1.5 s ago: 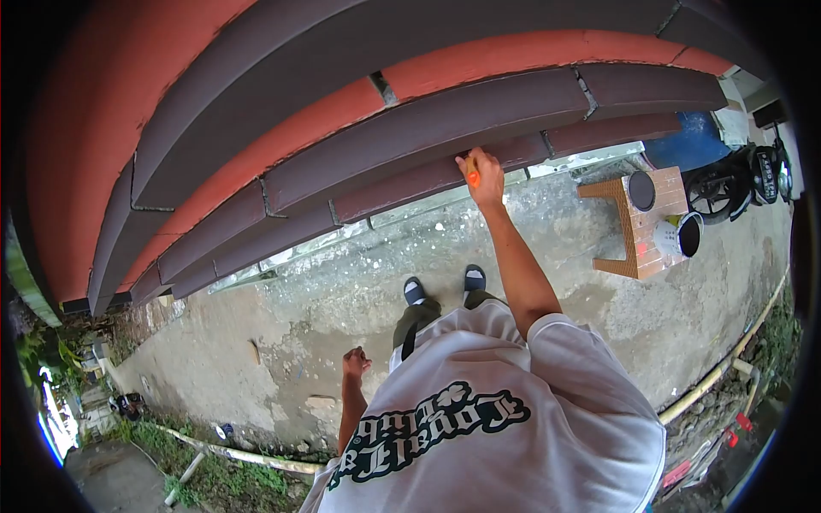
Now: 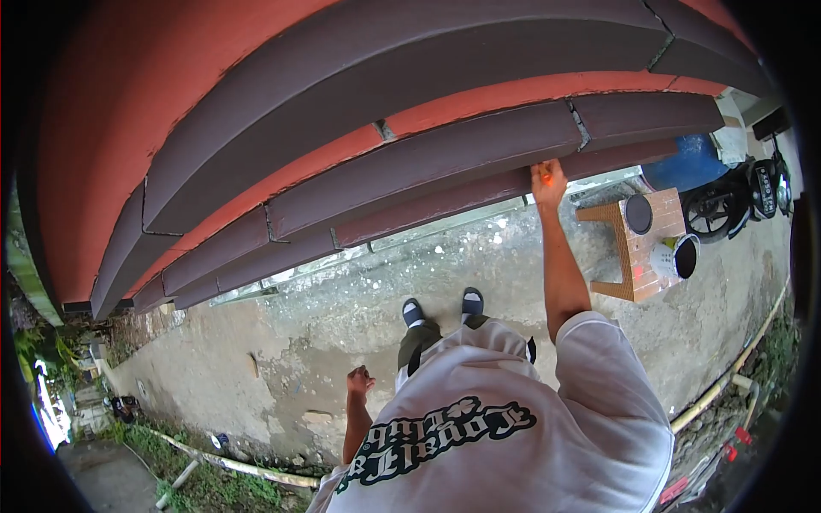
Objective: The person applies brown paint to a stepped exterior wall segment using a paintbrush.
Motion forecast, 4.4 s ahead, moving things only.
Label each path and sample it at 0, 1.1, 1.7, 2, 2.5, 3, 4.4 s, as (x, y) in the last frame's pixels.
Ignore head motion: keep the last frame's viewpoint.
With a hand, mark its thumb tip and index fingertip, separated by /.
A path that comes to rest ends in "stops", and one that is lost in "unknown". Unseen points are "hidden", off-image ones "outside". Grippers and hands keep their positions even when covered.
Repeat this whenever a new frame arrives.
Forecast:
paintbrush with orange handle: (545, 174) (553, 168) (532, 177) (498, 186) (474, 199) (477, 184) (431, 202)
left hand: (363, 366)/(368, 373) (368, 371)/(373, 378) (370, 368)/(374, 375) (364, 364)/(369, 371) (361, 368)/(366, 375) (347, 375)/(351, 382) (347, 367)/(351, 375)
right hand: (537, 161)/(545, 160) (545, 161)/(552, 165) (528, 173)/(534, 171) (484, 186)/(487, 180) (461, 200)/(466, 194) (478, 187)/(481, 184) (425, 206)/(434, 206)

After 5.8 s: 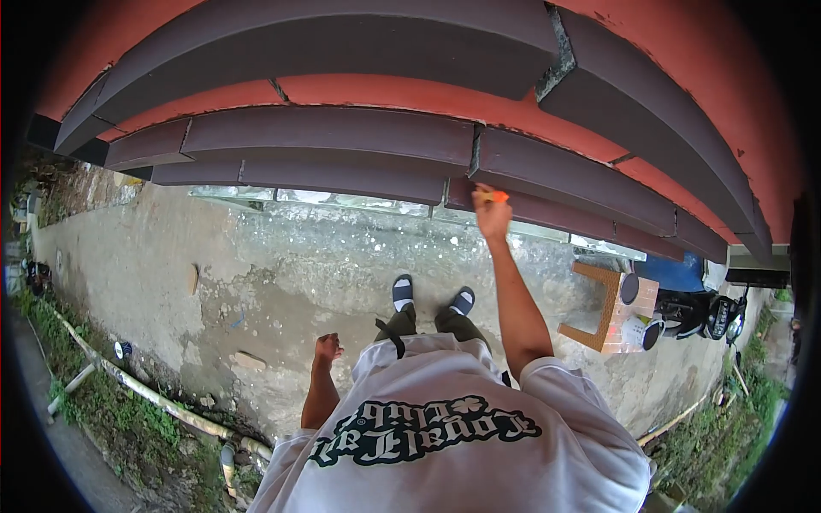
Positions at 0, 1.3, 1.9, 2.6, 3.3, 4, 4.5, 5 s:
paintbrush with orange handle: (488, 196) (474, 205) (464, 181) (467, 186) (497, 192) (553, 209) (623, 232) (607, 225)
left hand: (336, 333)/(339, 340) (335, 325)/(339, 332) (333, 342)/(337, 349) (360, 351)/(364, 358) (389, 356)/(393, 364) (413, 341)/(416, 349) (418, 346)/(421, 354) (420, 324)/(423, 333)
right hand: (477, 192)/(482, 184) (460, 200)/(466, 192) (456, 176)/(468, 180) (465, 177)/(472, 171) (493, 187)/(497, 192) (553, 210)/(554, 209) (623, 230)/(626, 232) (599, 221)/(600, 220)

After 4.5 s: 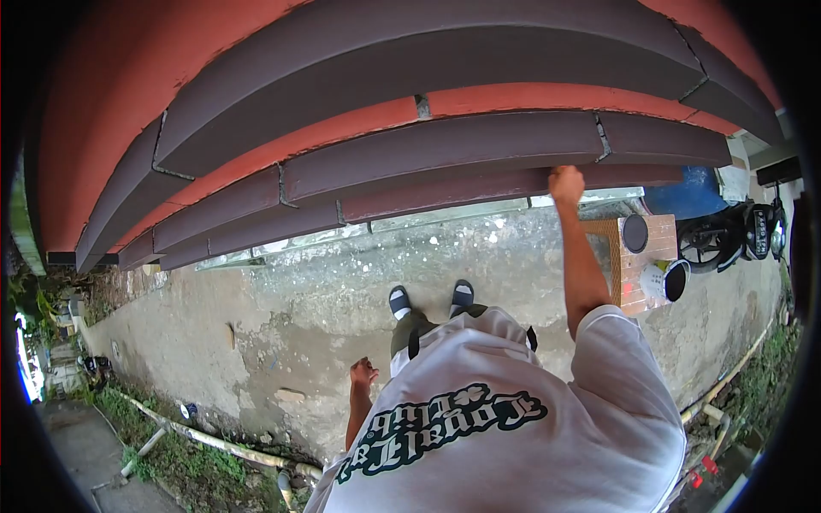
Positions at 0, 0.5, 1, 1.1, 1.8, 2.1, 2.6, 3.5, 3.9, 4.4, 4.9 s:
paintbrush with orange handle: (555, 176) (525, 176) (467, 189) (465, 189) (377, 203) (477, 186) (331, 214) (351, 285) (613, 373) (651, 410) (701, 350)
left hand: (366, 357)/(370, 364) (357, 336)/(362, 344) (358, 340)/(369, 350) (358, 341)/(368, 346) (331, 346)/(344, 352) (325, 346)/(334, 345) (308, 353)/(316, 349) (332, 355)/(339, 353) (424, 354)/(427, 352) (548, 304)/(547, 306) (609, 289)/(606, 292)
right hand: (554, 173)/(560, 174) (510, 176)/(515, 173) (462, 191)/(464, 179) (453, 192)/(454, 182) (370, 204)/(374, 196) (465, 185)/(471, 182) (320, 215)/(322, 206) (340, 293)/(339, 281) (623, 373)/(616, 357) (658, 414)/(657, 402) (704, 347)/(701, 344)

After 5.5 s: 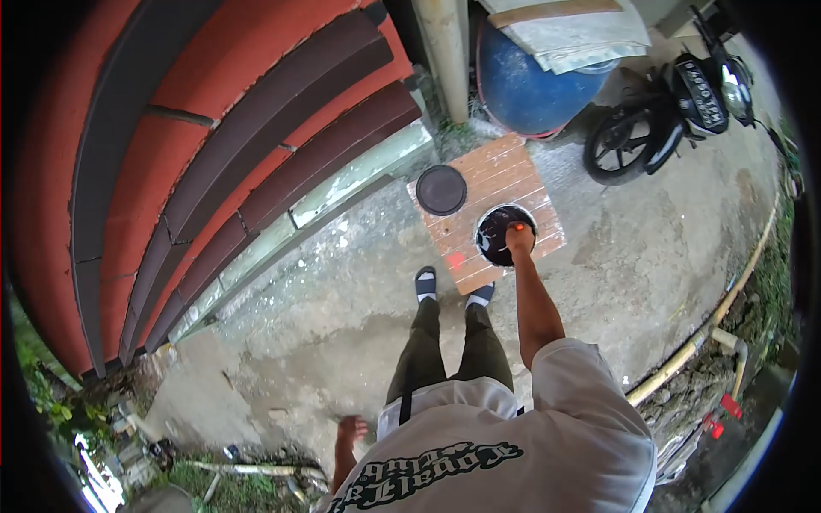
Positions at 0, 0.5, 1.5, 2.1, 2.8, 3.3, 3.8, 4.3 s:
paintbrush with orange handle: (517, 230) (518, 231) (336, 335) (213, 372) (225, 353) (233, 317) (247, 278) (250, 274)
left hand: (355, 415)/(361, 417) (380, 427)/(386, 428) (347, 410)/(352, 404) (311, 432)/(314, 427) (251, 403)/(251, 405) (260, 362)/(257, 363) (287, 344)/(283, 344) (292, 344)/(288, 345)
right hand: (511, 223)/(513, 226) (512, 224)/(514, 227) (345, 340)/(336, 322) (207, 373)/(206, 358) (221, 354)/(222, 340) (229, 318)/(230, 306) (243, 275)/(240, 271) (245, 271)/(243, 266)

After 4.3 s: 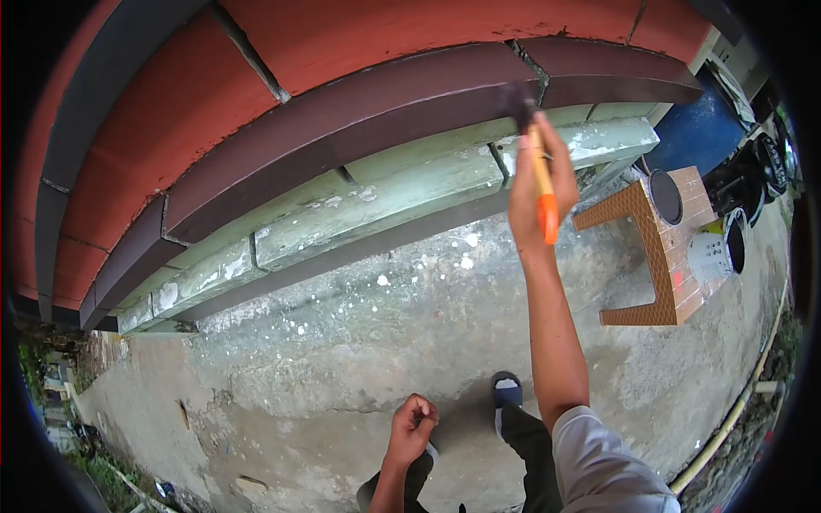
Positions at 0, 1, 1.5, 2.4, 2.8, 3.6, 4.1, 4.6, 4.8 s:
paintbrush with orange handle: (536, 156) (553, 163) (568, 148) (348, 218) (227, 272) (264, 242) (184, 275) (174, 294) (211, 272)
left hand: (434, 414)/(425, 415) (378, 446)/(373, 449) (370, 512)/outside (371, 500)/(376, 499) outside outside stops
right hand: (525, 141)/(539, 119) (546, 153)/(562, 135) (545, 136)/(562, 114) (335, 206)/(337, 183) (219, 267)/(209, 248) (252, 227)/(254, 207) (177, 266)/(171, 253) (167, 288)/(163, 276) (200, 261)/(199, 245)

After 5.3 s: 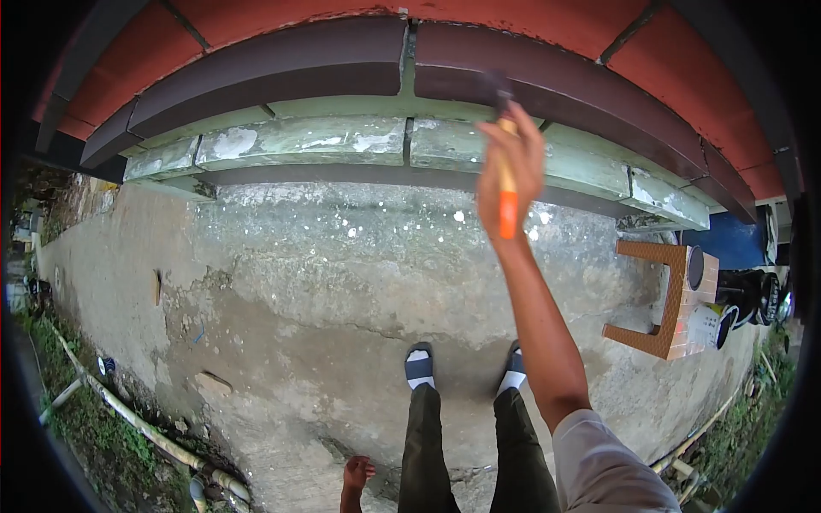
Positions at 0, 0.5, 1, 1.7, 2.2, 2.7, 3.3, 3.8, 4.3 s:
paintbrush with orange handle: (505, 151) (445, 141) (428, 161) (515, 168) (596, 181) (668, 210) (442, 145) (504, 148) hidden
left hand: (364, 460)/(368, 459) (359, 461)/(363, 460) (364, 466)/(368, 464) (374, 466)/(378, 465) (382, 471)/(386, 472) (392, 471)/(396, 470) (365, 478)/(371, 479) (356, 479)/(361, 479) unknown
right hand: (497, 140)/(488, 126) (434, 140)/(423, 125) (427, 159)/(414, 141) (495, 169)/(492, 159) (582, 176)/(581, 170) (668, 196)/(662, 191) (436, 151)/(428, 152) (497, 147)/(494, 145) unknown

